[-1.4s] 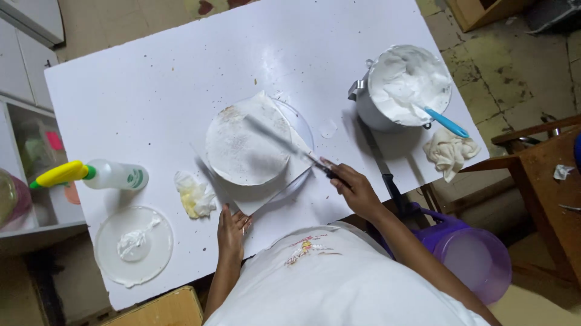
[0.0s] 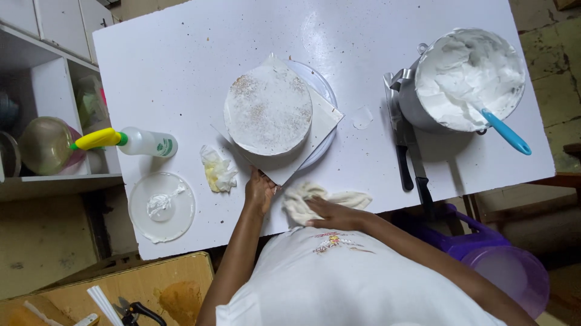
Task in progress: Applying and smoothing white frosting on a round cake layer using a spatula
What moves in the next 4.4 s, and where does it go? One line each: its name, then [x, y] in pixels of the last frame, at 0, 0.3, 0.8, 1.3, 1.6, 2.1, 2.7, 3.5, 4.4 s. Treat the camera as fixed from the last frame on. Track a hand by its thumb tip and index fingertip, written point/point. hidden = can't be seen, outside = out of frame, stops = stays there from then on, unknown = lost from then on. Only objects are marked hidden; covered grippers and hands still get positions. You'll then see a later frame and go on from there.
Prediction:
off-white wiping cloth: [318, 203] [329, 192] [361, 185] [351, 186] [361, 181] [351, 173] [340, 169] stops
left hand: [254, 168]/[269, 170] [259, 177]/[265, 179] [286, 153]/[343, 148] [392, 202]/[426, 191] [295, 199]/[308, 207] [219, 161]/[229, 162] [214, 133]/[214, 117] [221, 149]/[220, 136] [284, 189]/[287, 179]
right hand: [312, 227]/[310, 204] [317, 185]/[310, 168] [403, 162]/[361, 150] [374, 176]/[367, 170] [375, 182]/[377, 163] [368, 160]/[374, 164] [338, 123]/[338, 120] [330, 158]/[324, 153] [319, 176]/[314, 168]

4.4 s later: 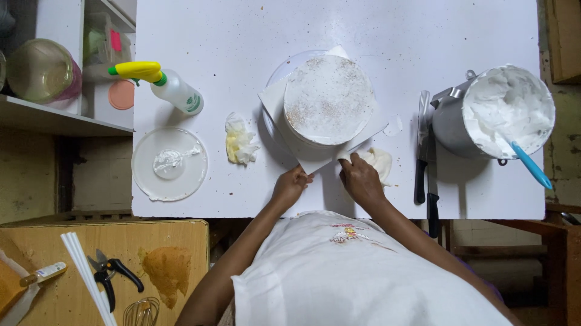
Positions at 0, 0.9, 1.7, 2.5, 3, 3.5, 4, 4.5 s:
off-white wiping cloth: [374, 165] [360, 168] [357, 167] [344, 181] [342, 176] [365, 163] [351, 176] [363, 178]
round frosted cake on square board and turntable: [326, 104] [333, 101] [329, 94] [328, 94] [325, 92] [326, 92] [329, 96] [327, 103]
left hand: [306, 177]/[309, 168] [282, 137]/[278, 139] [267, 122]/[270, 125] [299, 156]/[301, 156] [290, 149]/[292, 157] [277, 137]/[280, 144] [271, 122]/[259, 125] [292, 154]/[293, 165]
right hand: [344, 171]/[342, 163] [351, 166]/[352, 159] [357, 154]/[357, 145] [350, 169]/[345, 164] [345, 166]/[341, 157] [392, 138]/[391, 131] [362, 167]/[356, 160] [391, 148]/[397, 158]

